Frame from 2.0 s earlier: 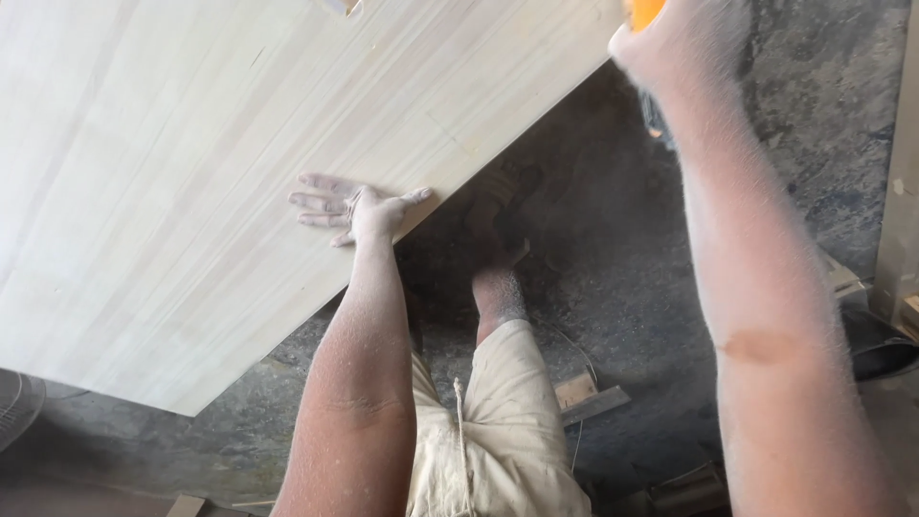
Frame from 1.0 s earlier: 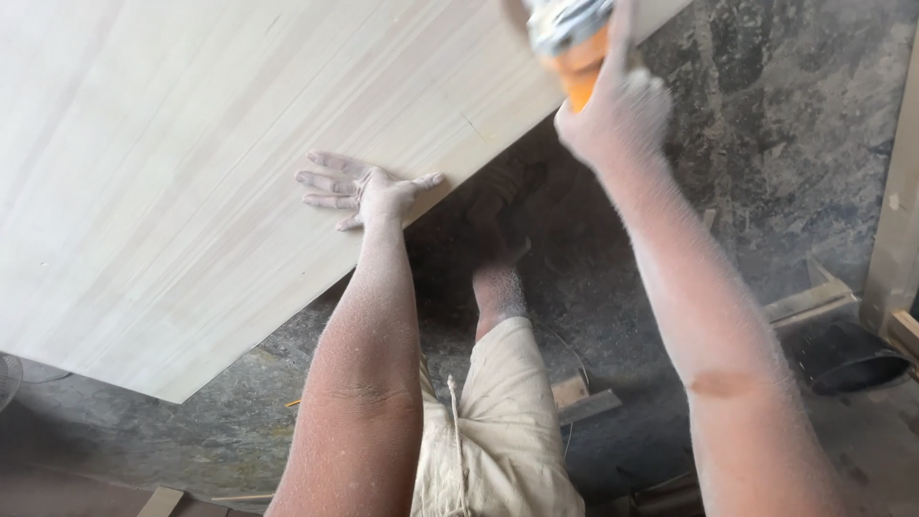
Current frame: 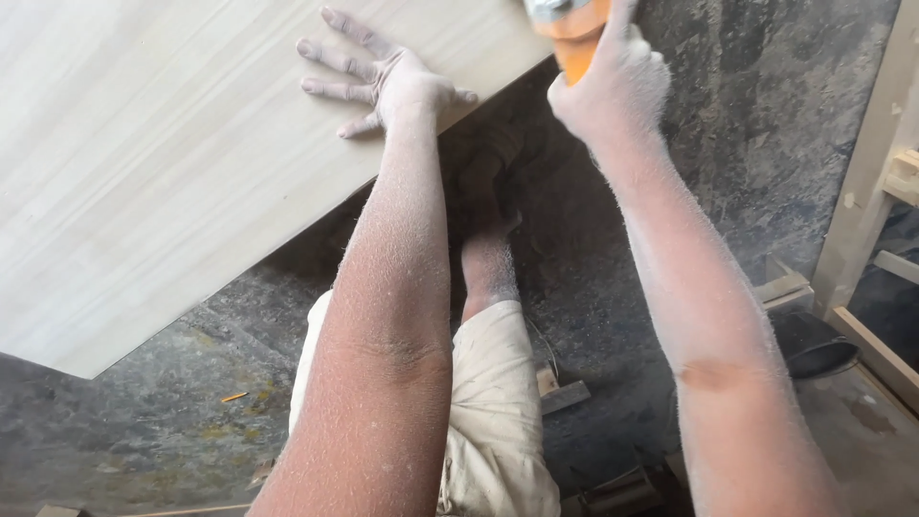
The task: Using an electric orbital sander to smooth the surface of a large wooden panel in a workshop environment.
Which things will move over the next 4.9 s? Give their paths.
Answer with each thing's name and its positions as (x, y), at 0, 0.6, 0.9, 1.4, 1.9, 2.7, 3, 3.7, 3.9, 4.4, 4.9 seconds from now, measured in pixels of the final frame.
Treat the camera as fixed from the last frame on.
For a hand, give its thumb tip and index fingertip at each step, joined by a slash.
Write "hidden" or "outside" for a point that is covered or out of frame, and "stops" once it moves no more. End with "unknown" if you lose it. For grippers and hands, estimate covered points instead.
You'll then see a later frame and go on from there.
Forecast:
orange electric disc sander: (574, 24) (587, 27) (613, 68) (613, 65) (616, 64) (602, 35) (612, 29) (614, 26) (557, 54) outside outside
left hand: (486, 82)/(321, 19) (492, 87)/(325, 21) (487, 89)/(325, 22) (493, 81)/(323, 25) (483, 85)/(340, 26) (402, 175)/(306, 112) (400, 176)/(308, 114) (405, 173)/(310, 112) (382, 117)/(299, 100) (507, 71)/(349, 25) (490, 81)/(336, 28)
right hand: (577, 76)/outside (575, 52)/(612, 9) (604, 113)/(668, 16) (610, 113)/(677, 21) (603, 107)/(664, 31) (593, 87)/(644, 30) (595, 81)/(648, 26) (604, 68)/(647, 28) (570, 113)/(612, 13) (699, 58)/outside (693, 54)/outside

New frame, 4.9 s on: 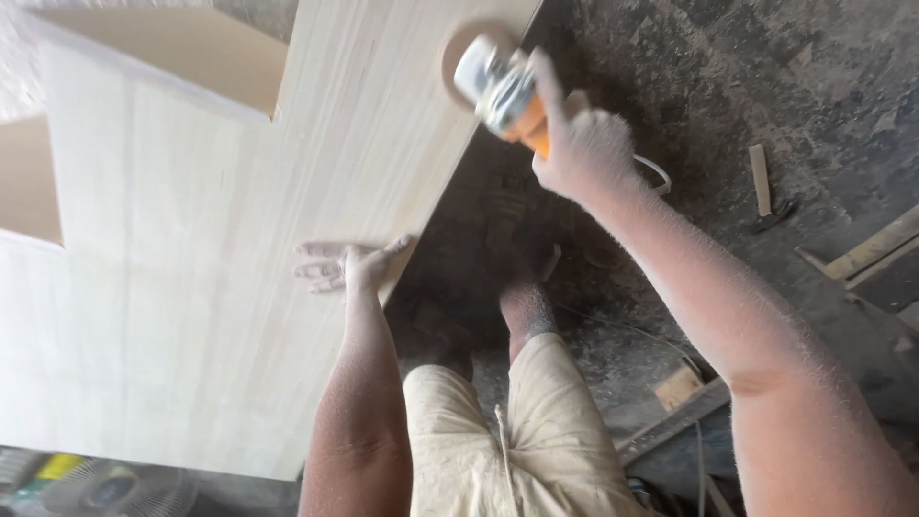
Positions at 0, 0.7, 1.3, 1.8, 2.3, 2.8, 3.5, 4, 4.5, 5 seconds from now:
orange electric disc sander: (518, 111) (514, 95) (560, 55) (476, 180) (614, 2) (449, 158) (417, 115) outside (556, 112) (465, 108)
right hand: (540, 144)/(544, 45) (541, 129)/(532, 36) (564, 97)/(590, 45) (513, 194)/(480, 140) (611, 64)/outside (493, 175)/(449, 103) (456, 150)/(424, 56) outside (561, 163)/(586, 56) (492, 146)/(460, 62)

